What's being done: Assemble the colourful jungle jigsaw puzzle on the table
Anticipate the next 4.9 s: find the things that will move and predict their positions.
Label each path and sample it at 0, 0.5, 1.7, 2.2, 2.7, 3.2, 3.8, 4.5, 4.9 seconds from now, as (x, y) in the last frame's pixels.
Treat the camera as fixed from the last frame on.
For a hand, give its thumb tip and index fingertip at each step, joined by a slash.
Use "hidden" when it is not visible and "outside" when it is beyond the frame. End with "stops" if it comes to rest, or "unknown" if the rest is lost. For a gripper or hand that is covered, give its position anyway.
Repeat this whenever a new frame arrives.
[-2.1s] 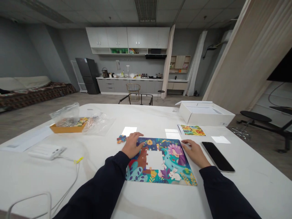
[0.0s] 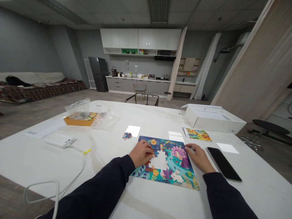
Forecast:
dark blue jigsaw piece: (127, 136) (127, 136) (128, 135) (129, 137) (134, 135) (137, 136) (148, 155) stops
left hand: (154, 157)/(155, 155) (153, 157)/(155, 157) (130, 140)/(129, 131) (130, 141)/(129, 132) (133, 139)/(132, 131) (137, 140)/(135, 132) (146, 160)/(148, 145) (142, 157)/(149, 147) (141, 157)/(151, 147)

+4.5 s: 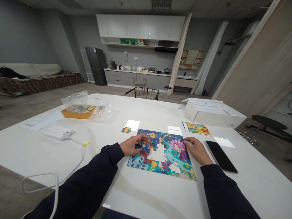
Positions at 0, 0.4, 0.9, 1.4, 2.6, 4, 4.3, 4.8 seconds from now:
dark blue jigsaw piece: (146, 148) (145, 148) (146, 146) (147, 150) (163, 144) (160, 147) stops
left hand: (140, 150)/(148, 140) (139, 149)/(149, 140) (144, 152)/(151, 143) (145, 155)/(151, 146) (162, 148)/(160, 141) (158, 150)/(160, 148) (159, 152)/(162, 150) (158, 150)/(163, 152)
right hand: (185, 141)/(184, 140) (185, 142)/(184, 140) (185, 142)/(184, 140) (185, 141)/(184, 140) (167, 141)/(168, 147) (185, 141)/(184, 142) stops

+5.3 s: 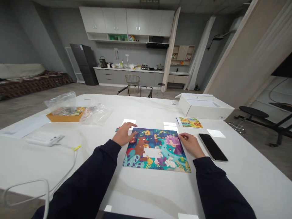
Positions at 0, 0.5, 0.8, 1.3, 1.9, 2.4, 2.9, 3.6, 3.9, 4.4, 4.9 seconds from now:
orange fox jigsaw piece: (118, 130) (121, 130) (121, 131) (120, 130) (146, 152) stops
teal jigsaw piece: hidden hidden hidden hidden (120, 130) (120, 130) (121, 130) (121, 133) (141, 140) (155, 154) (155, 153)
left hand: (136, 134)/(136, 129) (124, 134)/(121, 127) (124, 135)/(121, 127) (123, 134)/(120, 126) (152, 160)/(150, 152) (144, 155)/(150, 152) (120, 134)/(117, 126) (120, 137)/(121, 129) (139, 145)/(139, 137) (157, 159)/(156, 154) (157, 159)/(158, 156)

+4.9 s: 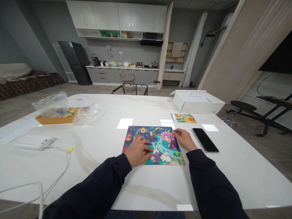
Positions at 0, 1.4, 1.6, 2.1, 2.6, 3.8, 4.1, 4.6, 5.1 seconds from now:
stack of dark blue jigsaw pieces: hidden (129, 130) (129, 130) (130, 130) (129, 130) (124, 125) (128, 133) (128, 132) (124, 139)
left hand: (153, 155)/(154, 153) (128, 140)/(128, 132) (127, 131)/(127, 126) (132, 131)/(132, 127) (131, 131)/(134, 124) (129, 125)/(128, 123) (130, 134)/(132, 131) (130, 133)/(131, 126) (126, 143)/(129, 138)
right hand: (173, 133)/(173, 134) (171, 135)/(171, 129) (173, 128)/(171, 126) (167, 133)/(167, 128) (167, 133)/(169, 126) (169, 129)/(169, 126) (168, 131)/(168, 131) (169, 131)/(168, 132) (168, 131)/(166, 128)

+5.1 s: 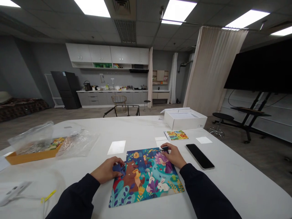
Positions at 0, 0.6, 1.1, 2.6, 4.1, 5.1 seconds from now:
stack of dark blue jigsaw pieces: (119, 168) (119, 167) (128, 165) (153, 166) (144, 159) (141, 160)
blue corner jigsaw piece: (165, 148) (165, 149) (168, 143) (170, 141) hidden hidden
left hand: (120, 174)/(124, 166) (123, 172)/(125, 167) (132, 168)/(132, 165) (162, 172)/(159, 166) (150, 158)/(147, 156) (145, 153)/(143, 154)
right hand: (164, 152)/(162, 148) (162, 153)/(163, 147) (164, 147)/(164, 145) (165, 141)/(166, 140) (165, 176)/(161, 163) (161, 176)/(157, 161)

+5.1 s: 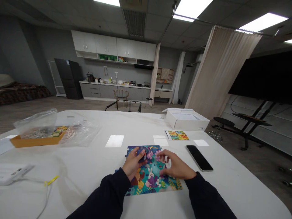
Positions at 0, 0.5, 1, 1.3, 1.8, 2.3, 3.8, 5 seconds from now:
stack of dark blue jigsaw pieces: (142, 156) (147, 159) (152, 164) (152, 163) (149, 160) (149, 160) (110, 146) (110, 146)
red and teal jigsaw pieces: (119, 173) (119, 173) (119, 173) (119, 173) (119, 173) (119, 173) (118, 176) (114, 184)
left hand: (147, 150)/(144, 150) (151, 156)/(148, 153) (158, 166)/(156, 163) (157, 165)/(154, 160) (154, 160)/(152, 157) (155, 162)/(152, 156) (119, 185)/(120, 165) (118, 189)/(116, 179)
right hand: (161, 173)/(158, 158) (169, 185)/(163, 174) (166, 175)/(161, 166) (161, 169)/(159, 164) (173, 188)/(172, 173) unknown

